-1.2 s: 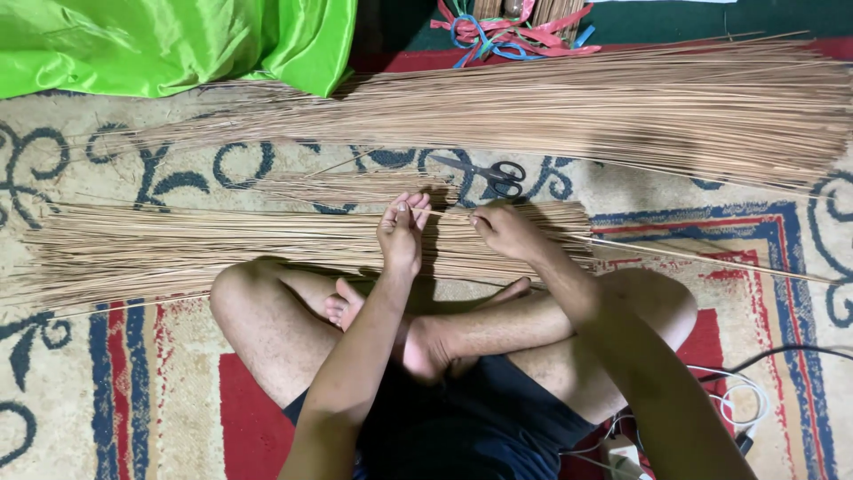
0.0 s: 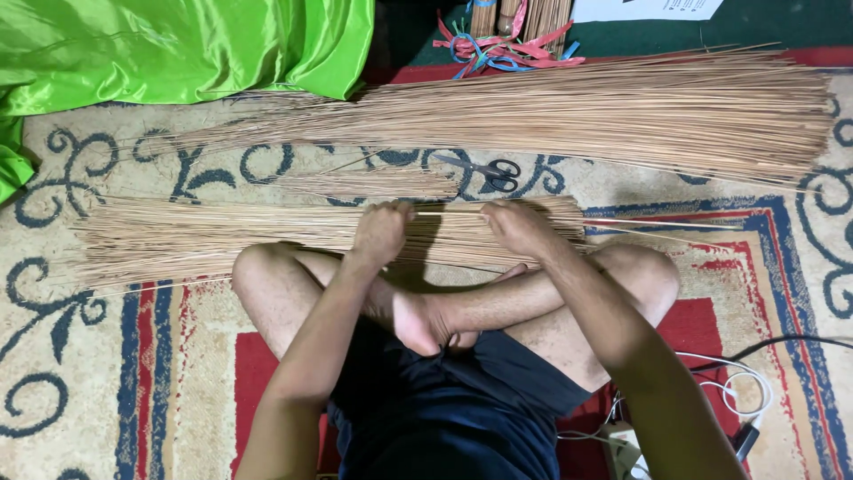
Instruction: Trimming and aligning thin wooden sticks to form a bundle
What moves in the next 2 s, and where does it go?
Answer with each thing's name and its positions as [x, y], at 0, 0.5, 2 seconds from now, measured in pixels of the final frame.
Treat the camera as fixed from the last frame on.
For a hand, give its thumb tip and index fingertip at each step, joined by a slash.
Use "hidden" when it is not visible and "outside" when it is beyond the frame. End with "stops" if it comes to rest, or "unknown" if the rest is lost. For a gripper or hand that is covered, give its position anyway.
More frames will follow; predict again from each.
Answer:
single thin wooden stick: [560, 219] [518, 215] hidden
left hand: [397, 230]/[408, 216] [430, 232]/[433, 226] [365, 228]/[369, 218]
right hand: [491, 222]/[480, 219] [471, 226]/[469, 228] [511, 222]/[504, 221]

